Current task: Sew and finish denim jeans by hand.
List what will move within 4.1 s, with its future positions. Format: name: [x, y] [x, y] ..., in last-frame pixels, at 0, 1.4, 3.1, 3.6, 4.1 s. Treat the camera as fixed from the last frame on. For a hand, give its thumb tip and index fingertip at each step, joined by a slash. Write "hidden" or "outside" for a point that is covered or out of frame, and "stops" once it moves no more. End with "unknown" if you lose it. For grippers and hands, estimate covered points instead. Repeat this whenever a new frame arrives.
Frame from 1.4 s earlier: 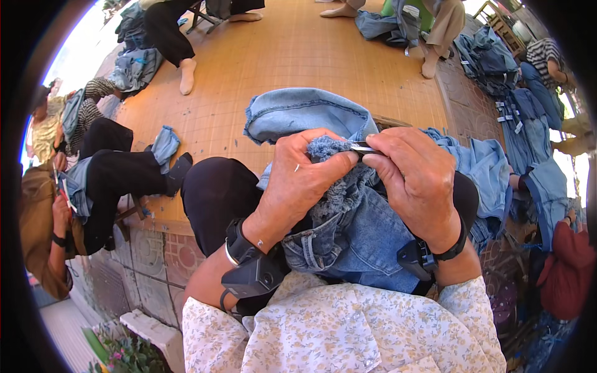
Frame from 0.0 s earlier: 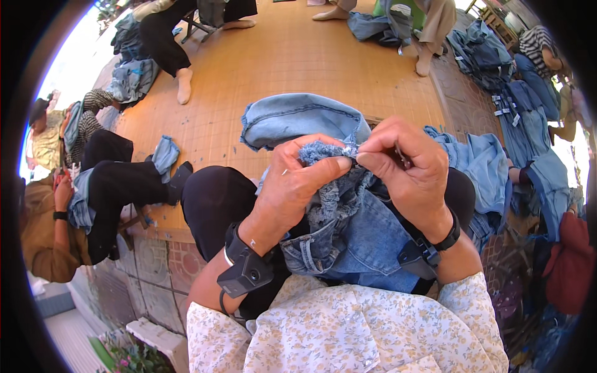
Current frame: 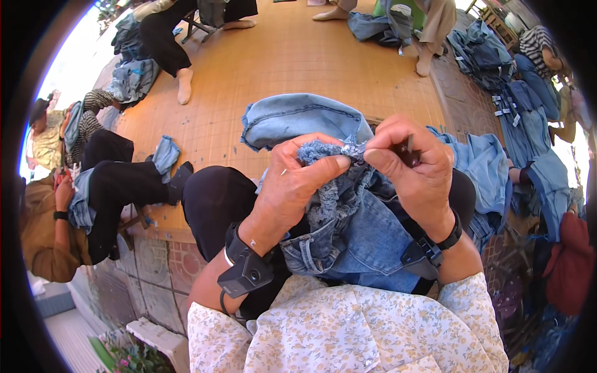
small red thread snips: [407, 152] [404, 159] [382, 154] stops

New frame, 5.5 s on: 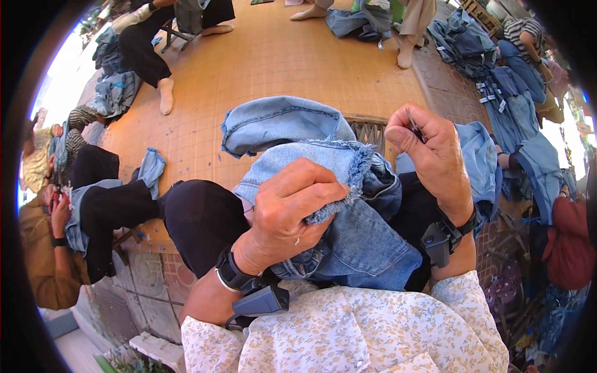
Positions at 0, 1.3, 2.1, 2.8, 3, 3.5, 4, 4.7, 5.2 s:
blue jeans with frayed hems: [347, 194] [342, 205] [364, 211] [356, 201] [356, 203] [361, 209] [338, 220] [338, 220] [351, 203]
small red thread snips: [416, 129] [424, 130] [423, 147] [425, 155] [412, 163] [389, 162] [416, 157] [404, 167] [402, 164]
left hand: [323, 205]/[346, 190] [345, 151]/[350, 163] [366, 173]/[366, 151] [362, 150]/[365, 154] [363, 148]/[368, 154] [372, 150]/[375, 156] [343, 129]/[350, 136] [183, 259]/[171, 247] [343, 172]/[322, 133]
right hand: [387, 131]/[395, 136] [394, 133]/[397, 122] [393, 150]/[399, 153] [409, 157]/[411, 135] [398, 172]/[404, 147] [402, 165]/[400, 160] [405, 165]/[407, 148] [395, 177]/[394, 159] [392, 167]/[392, 151]

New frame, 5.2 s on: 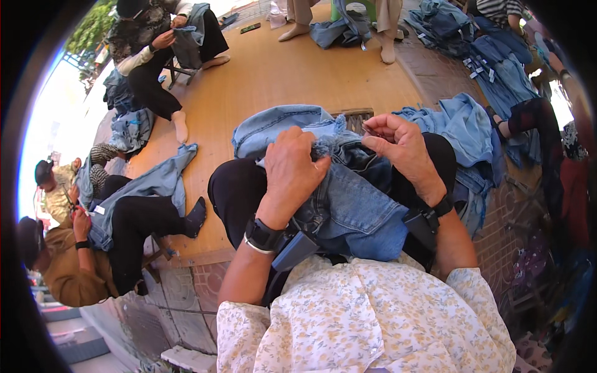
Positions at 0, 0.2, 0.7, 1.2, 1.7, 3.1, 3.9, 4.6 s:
blue jeans with frayed hems: [338, 177] [324, 172] [305, 189] [301, 191] [301, 193] [310, 196] stops
small red thread snips: [375, 136] [381, 138] [377, 138] [373, 137] [369, 137] [344, 151] [352, 146] [346, 142]
left hand: [327, 153]/[305, 126] [228, 151]/[230, 138] [226, 207]/[223, 189] [227, 211]/[229, 192] [240, 192]/[237, 178] [307, 174]/[301, 170] [306, 176]/[306, 169] [303, 178]/[302, 169]
right hand: [366, 140]/[365, 127] [374, 143]/[372, 131] [365, 144]/[364, 132] [363, 143]/[363, 134] [367, 140]/[366, 128] [306, 156]/[306, 148] [315, 158]/[321, 158] [324, 145]/[325, 158]

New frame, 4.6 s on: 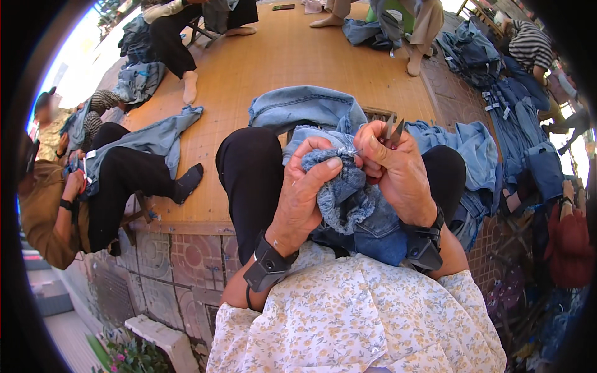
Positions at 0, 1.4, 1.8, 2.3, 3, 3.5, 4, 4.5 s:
small red thread snips: [391, 136] [376, 147] [376, 148] [376, 157] [376, 169] [375, 170] [368, 169] [362, 172]
left hand: [338, 161]/[338, 151] [342, 168]/[351, 169] [343, 171]/[351, 169] [344, 156]/[350, 166] [337, 154]/[342, 162] stops
right hand: [370, 133]/[365, 146] [347, 152]/[353, 161] [348, 152]/[354, 161] [363, 146]/[362, 152] [367, 181]/[366, 169] [367, 180]/[368, 169] [360, 180]/[362, 171] [358, 175]/[360, 171]

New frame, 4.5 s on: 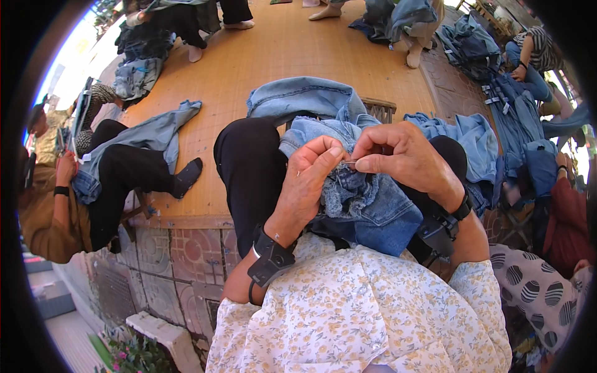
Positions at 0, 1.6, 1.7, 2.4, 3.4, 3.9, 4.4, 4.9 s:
blue jeans with frayed hems: [340, 179] [362, 165] [363, 166] [360, 161] [342, 135] stops
small red thread snips: [362, 161] hidden hidden hidden hidden hidden hidden [436, 151]
left hand: [339, 147]/[340, 154] [323, 150]/[320, 142] [324, 151]/[323, 144] [337, 149]/[327, 146] unknown
right hand: [359, 165]/[360, 161] [362, 152]/[358, 146] stops

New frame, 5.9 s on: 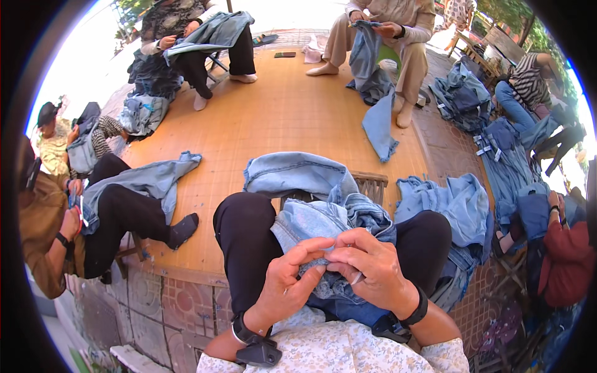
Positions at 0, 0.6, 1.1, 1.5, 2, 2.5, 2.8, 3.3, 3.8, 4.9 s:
blue jeans with frayed hems: [326, 228] [322, 230] [320, 234] [321, 233] [322, 233] [321, 233] [324, 236] [322, 234] [321, 234] [320, 239]
small red thread snips: [358, 277] [373, 275] [383, 275] [372, 274] [357, 268] [369, 291] [400, 264] [373, 272] [381, 263] [406, 258]
left hand: [323, 269]/[330, 243] [325, 269]/[331, 247] [325, 275]/[331, 262] [328, 273]/[331, 263] [331, 275]/[331, 262] [324, 270]/[326, 258] [326, 286]/[333, 279] [332, 284]/[335, 282] [330, 283]/[333, 283] [228, 237]/[218, 235]
right hand: [335, 264]/[336, 255] [336, 264]/[341, 253] [353, 287]/[369, 252] [356, 282]/[363, 261] [354, 272]/[359, 258] [350, 303]/[357, 279] [377, 280]/[382, 251] [348, 273]/[351, 266] [353, 268]/[359, 261] [378, 267]/[383, 252]

